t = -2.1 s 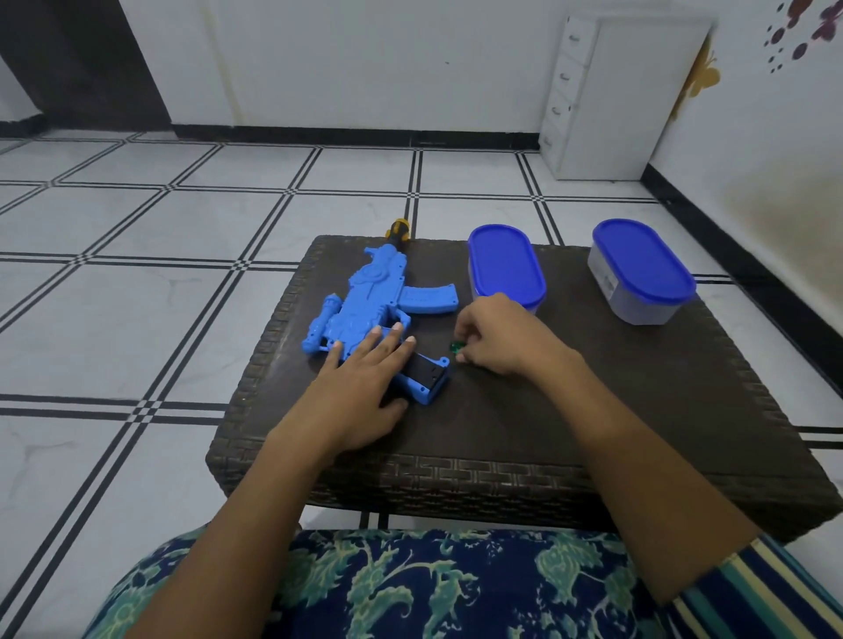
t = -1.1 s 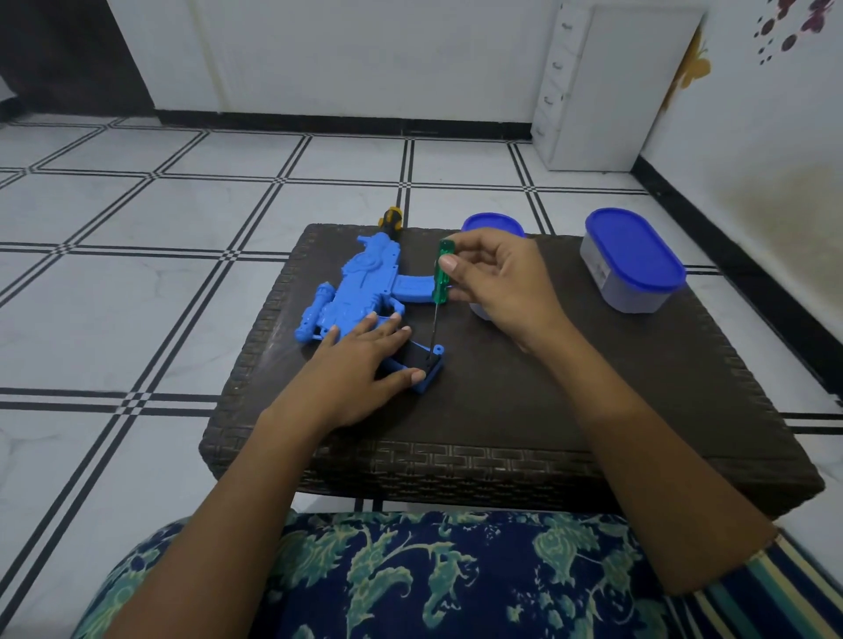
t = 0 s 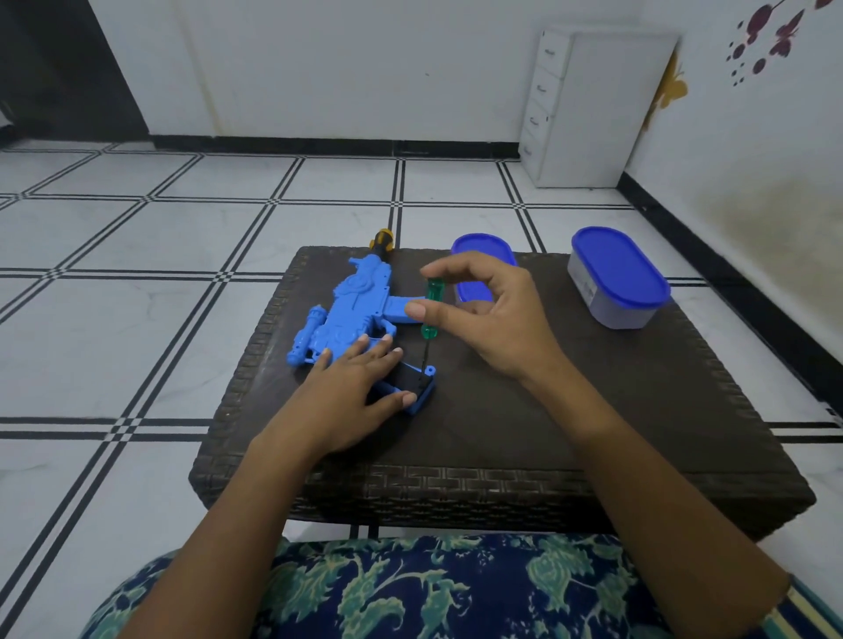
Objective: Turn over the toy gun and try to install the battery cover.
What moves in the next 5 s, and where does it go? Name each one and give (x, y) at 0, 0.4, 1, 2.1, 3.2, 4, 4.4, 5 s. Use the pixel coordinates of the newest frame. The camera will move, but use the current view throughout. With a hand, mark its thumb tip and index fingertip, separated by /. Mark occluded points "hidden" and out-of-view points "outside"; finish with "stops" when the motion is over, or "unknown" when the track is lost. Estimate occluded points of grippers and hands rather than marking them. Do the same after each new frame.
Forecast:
green-handled screwdriver: (429, 329) (431, 330) (429, 331) (423, 332) (426, 328) (425, 330) (424, 329) (440, 314)
right hand: (417, 304)/(424, 276) (431, 295)/(427, 273) (417, 294)/(422, 273) (413, 299)/(416, 274) (420, 299)/(421, 274) (416, 300)/(418, 275) (416, 300)/(419, 274) (436, 282)/(442, 249)

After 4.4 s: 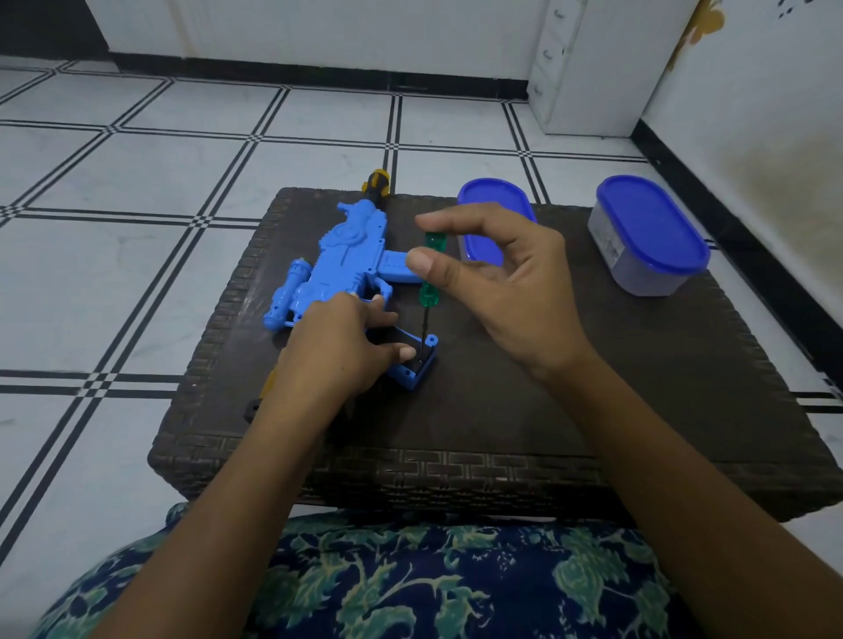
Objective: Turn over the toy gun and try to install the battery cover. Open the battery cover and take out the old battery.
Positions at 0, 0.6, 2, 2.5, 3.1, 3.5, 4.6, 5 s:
blue toy gun: (342, 262) (342, 262) (342, 262) (343, 263) (343, 262) (341, 271) (347, 268) (382, 260)
green-handled screwdriver: (429, 295) (449, 276) (426, 296) (433, 287) (452, 283) (451, 327) (501, 349) (522, 358)
black battery cover: (404, 343) (404, 343) (404, 343) (404, 343) (404, 343) (404, 343) (417, 307) (377, 238)
left hand: (410, 347)/(396, 303) (409, 347)/(394, 304) (410, 346)/(395, 304) (411, 347)/(395, 304) (410, 347)/(396, 303) (418, 384)/(414, 328) (413, 352)/(405, 289) (388, 297)/(365, 254)
right hand: (420, 257)/(424, 224) (446, 235)/(456, 191) (408, 265)/(421, 220) (427, 256)/(432, 209) (438, 289)/(435, 241) (449, 334)/(442, 311) (407, 343)/(425, 292) (361, 284)/(408, 213)

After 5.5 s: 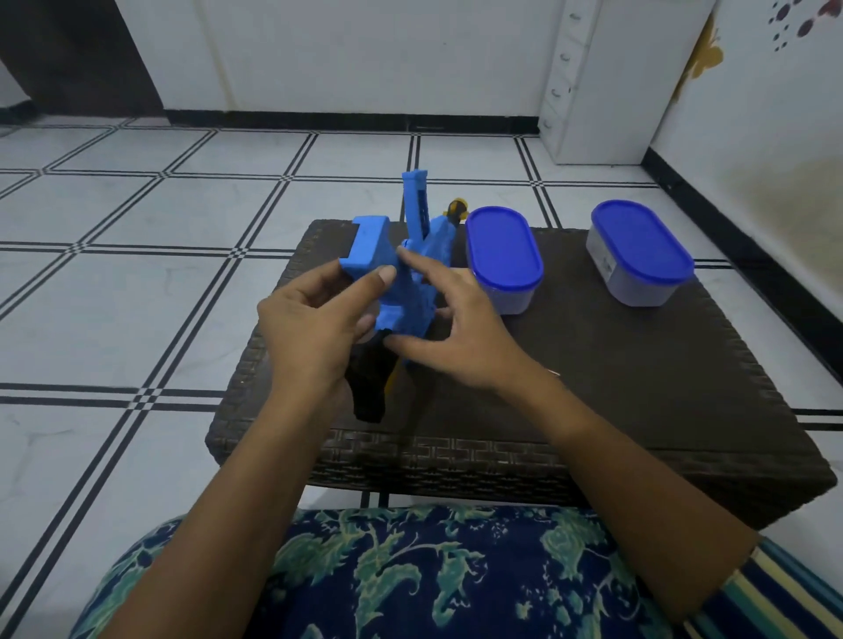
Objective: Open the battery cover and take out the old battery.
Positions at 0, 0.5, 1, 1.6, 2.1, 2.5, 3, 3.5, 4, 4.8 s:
blue toy gun: (415, 274) (428, 283) (427, 287) (413, 280) (397, 257) (412, 237) (377, 238) (377, 278) stops
left hand: (391, 271)/(375, 260) (361, 319)/(354, 325) (348, 359)/(330, 298) (353, 330)/(345, 298) (348, 303)/(342, 283) (386, 301)/(395, 285) (338, 224)/(387, 242) (349, 294)/(350, 275) (324, 350)/(329, 335) (332, 346)/(331, 348)
right hand: (390, 337)/(401, 255) (371, 335)/(357, 282) (371, 351)/(361, 304) (429, 299)/(466, 322) (413, 260)/(401, 269) (428, 259)/(432, 264) (361, 317)/(386, 244) (350, 389)/(371, 302) (330, 416)/(363, 320) (437, 322)/(435, 298)

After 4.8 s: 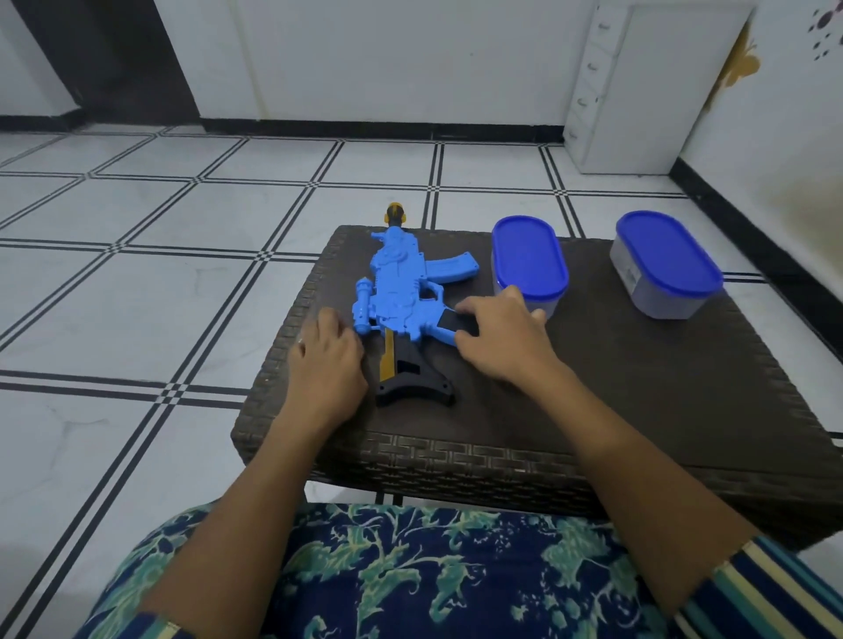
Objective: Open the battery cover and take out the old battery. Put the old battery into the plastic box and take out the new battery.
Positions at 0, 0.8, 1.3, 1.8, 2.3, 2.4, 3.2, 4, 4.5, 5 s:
blue toy gun: (399, 289) (407, 297) (410, 299) (413, 291) (408, 294) (409, 294) (423, 279) (400, 290) (382, 298) (378, 298)
green-handled screwdriver: (544, 364) (544, 364) (544, 364) (544, 364) hidden hidden hidden hidden (528, 341) (512, 291)
black battery cover: (458, 321) (458, 321) (458, 321) (458, 321) (481, 353) (479, 352) (461, 322) (494, 333) (486, 339) (486, 339)
left hand: (355, 349)/(353, 350) (496, 349)/(501, 351) (517, 351)/(518, 358) (497, 361)/(457, 336) (486, 360)/(461, 329) (482, 359)/(455, 324) (434, 283)/(439, 310) (458, 393)/(455, 332) (465, 390)/(461, 327) (478, 385)/(458, 320)
right hand: (459, 329)/(457, 305) (543, 382)/(559, 359) (566, 371)/(580, 368) (519, 350)/(521, 345) (495, 357)/(471, 340) (493, 357)/(470, 338) (456, 355)/(462, 297) (491, 343)/(488, 301) (534, 349)/(553, 349) (498, 304)/(505, 300)

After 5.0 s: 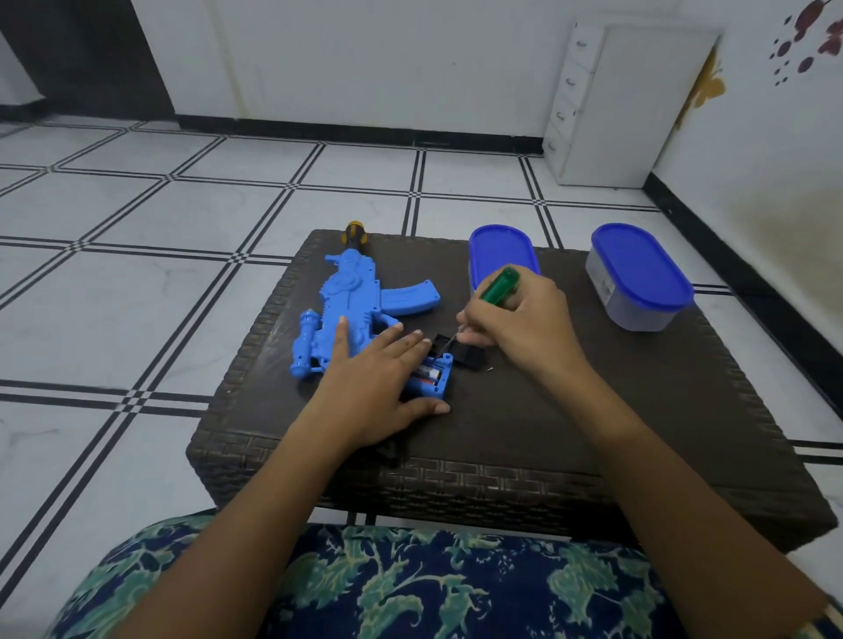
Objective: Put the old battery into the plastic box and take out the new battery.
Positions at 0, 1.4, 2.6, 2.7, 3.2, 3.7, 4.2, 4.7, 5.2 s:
green-handled screwdriver: (486, 302) (468, 296) (491, 287) (483, 295) (446, 338) (503, 339) (469, 306) (469, 307) (447, 306)
white AA battery: (427, 373) (427, 373) hidden hidden (432, 346) (494, 357) hidden hidden hidden
left hand: (449, 398)/(431, 330) (452, 397)/(438, 328) (443, 357)/(424, 367) (435, 344)/(423, 357) (419, 330)/(430, 355) (449, 395)/(443, 337) (446, 400)/(443, 332) (454, 393)/(442, 330) (456, 393)/(445, 337)
right hand: (470, 315)/(478, 311) (450, 303)/(464, 316) (479, 304)/(485, 321) (469, 307)/(481, 323) (425, 356)/(431, 350) (499, 355)/(514, 347) (464, 280)/(462, 314) (454, 308)/(454, 331) (432, 319)/(438, 341)

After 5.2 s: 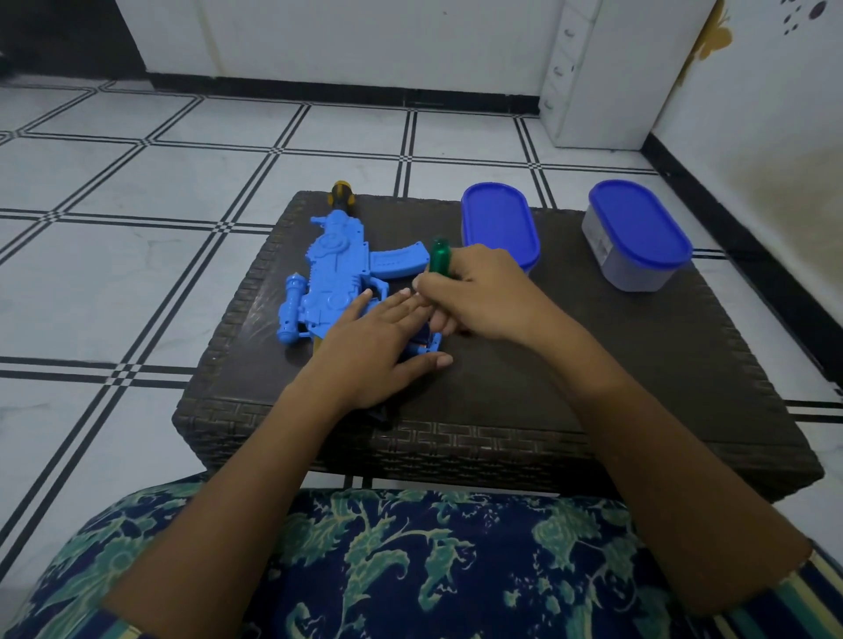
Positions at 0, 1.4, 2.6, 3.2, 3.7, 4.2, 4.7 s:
blue toy gun: (335, 273) (335, 272) (335, 268) (341, 253) (339, 199) stops
green-handled screwdriver: (439, 265) (463, 277) (442, 291) (411, 315) (394, 357) (388, 368) (386, 370)
red AA battery: hidden (419, 302) (423, 300) (501, 327) stops
left hand: (449, 355)/(437, 300) (419, 260)/(446, 276) (398, 369)/(387, 279) (366, 323)/(292, 241) (335, 286)/(284, 185) (333, 288)/(284, 193) (332, 287)/(283, 193)
right hand: (423, 279)/(430, 302) (425, 303)/(430, 292) (405, 309)/(440, 315) (371, 350)/(422, 334) (372, 345)/(394, 360) (370, 357)/(386, 367) (368, 355)/(381, 364)

